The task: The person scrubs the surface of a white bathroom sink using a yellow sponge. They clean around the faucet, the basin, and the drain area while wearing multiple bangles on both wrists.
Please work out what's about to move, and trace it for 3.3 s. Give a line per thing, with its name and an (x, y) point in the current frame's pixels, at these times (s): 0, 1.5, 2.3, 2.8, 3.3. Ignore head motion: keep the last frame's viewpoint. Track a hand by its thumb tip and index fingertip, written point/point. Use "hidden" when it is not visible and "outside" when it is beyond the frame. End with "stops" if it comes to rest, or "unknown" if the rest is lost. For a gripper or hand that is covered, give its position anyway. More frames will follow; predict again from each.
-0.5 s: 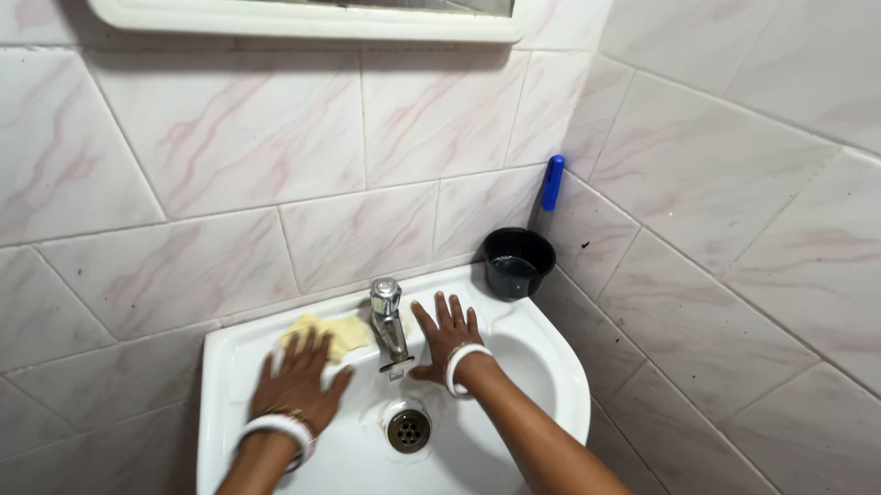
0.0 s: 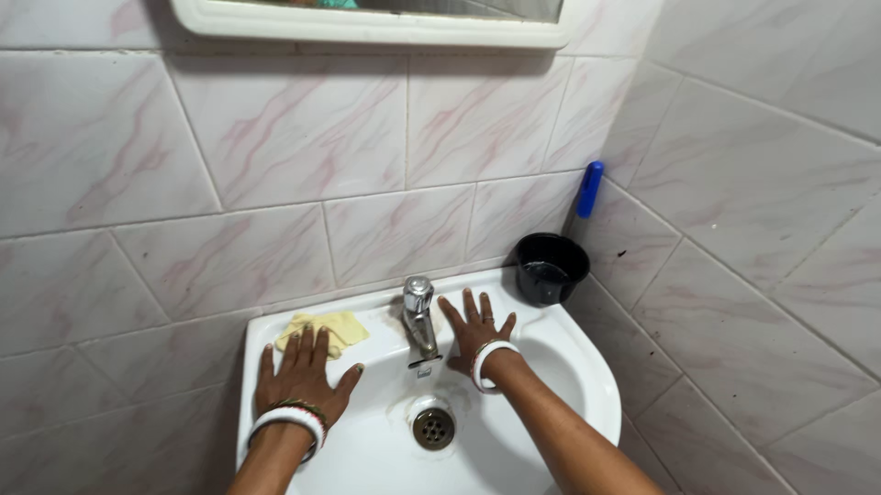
yellow sponge cloth: (322, 331) (350, 336) (344, 325) (285, 365) (280, 367)
left hand: (357, 369)/(322, 329) (389, 375)/(349, 336) (381, 349)/(375, 316) (348, 389)/(313, 350) (345, 388)/(306, 350)

